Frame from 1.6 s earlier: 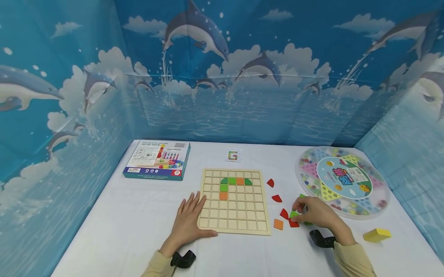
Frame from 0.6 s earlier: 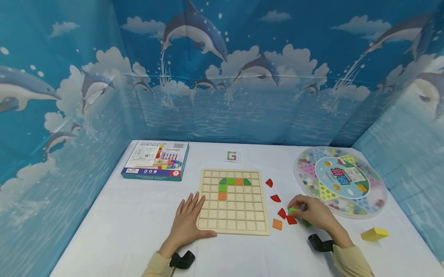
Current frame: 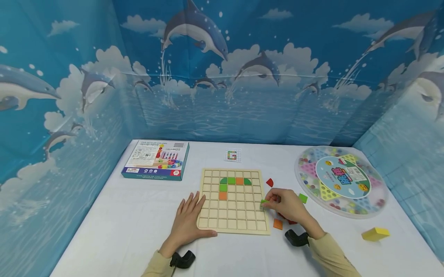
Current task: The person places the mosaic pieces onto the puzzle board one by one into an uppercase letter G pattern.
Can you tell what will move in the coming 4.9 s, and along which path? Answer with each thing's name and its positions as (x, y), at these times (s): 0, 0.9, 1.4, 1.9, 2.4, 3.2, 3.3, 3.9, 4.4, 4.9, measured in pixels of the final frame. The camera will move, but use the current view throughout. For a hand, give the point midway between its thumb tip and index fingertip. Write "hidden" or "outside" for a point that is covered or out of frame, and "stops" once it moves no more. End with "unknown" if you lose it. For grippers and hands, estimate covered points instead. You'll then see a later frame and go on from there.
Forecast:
light green square tile: (264, 202) (226, 204) stops
red quarter-circle tile: (276, 198) (276, 198) (276, 198) (276, 198) (276, 198) (276, 199) (276, 199) (276, 199) (277, 201) (261, 198)
right hand: (271, 204) (234, 203) (233, 203) (231, 203) (231, 203) (255, 200) (265, 197) (282, 200) (284, 202) (267, 201)

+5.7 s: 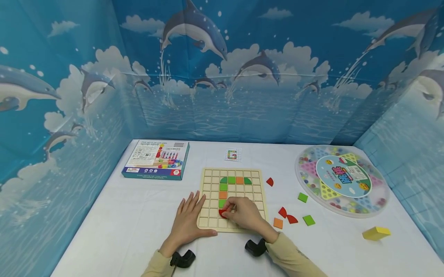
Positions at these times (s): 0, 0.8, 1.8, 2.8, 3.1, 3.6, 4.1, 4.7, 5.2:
light green square tile: (302, 198) (302, 198) (302, 198) (302, 198) (303, 197) (300, 200) (296, 202) (249, 208) (232, 210)
right hand: (230, 213) (228, 217) (231, 214) (302, 197) (307, 199) (305, 203) (300, 203) (256, 210) (239, 211)

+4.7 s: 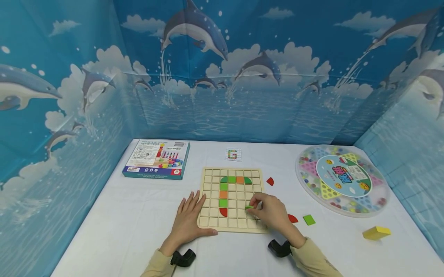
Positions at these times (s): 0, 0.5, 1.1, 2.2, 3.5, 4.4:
light green square tile: (249, 208) (233, 210) stops
orange square tile: (278, 222) (278, 222) (278, 222) (278, 222) (243, 211) (241, 213)
right hand: (256, 209) (240, 210) (240, 211) (285, 223) (249, 212) (248, 213)

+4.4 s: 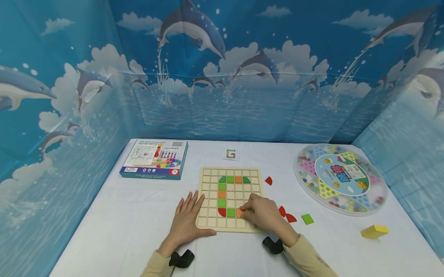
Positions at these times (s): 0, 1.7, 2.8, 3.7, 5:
red quarter-circle tile: (268, 181) (269, 190) (250, 211) stops
light green square tile: (307, 219) (307, 219) (307, 219) hidden (295, 204)
right hand: (247, 212) (276, 192) (256, 212) (279, 201) (300, 206)

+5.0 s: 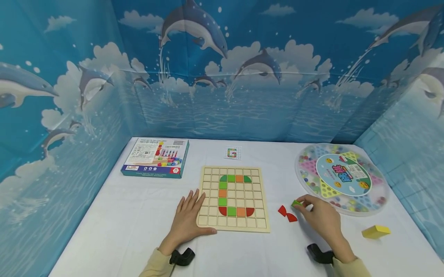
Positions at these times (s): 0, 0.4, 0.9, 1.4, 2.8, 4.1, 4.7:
light green square tile: (296, 204) (258, 204) (249, 202) stops
red quarter-circle tile: (291, 218) (291, 218) (291, 218) (291, 218) (294, 219) (249, 194) (248, 194)
right hand: (301, 206) (266, 203) (256, 201) (258, 201) (299, 223) (254, 192) (256, 195)

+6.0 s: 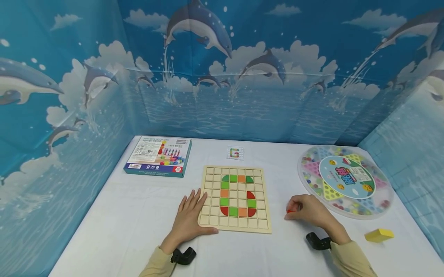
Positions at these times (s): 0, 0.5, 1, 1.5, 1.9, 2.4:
red quarter-circle tile: (290, 210) (270, 204) (253, 192) (247, 190) (244, 193) (243, 194)
right hand: (293, 214) (276, 207) (258, 196) (252, 192) (249, 194) (249, 195)

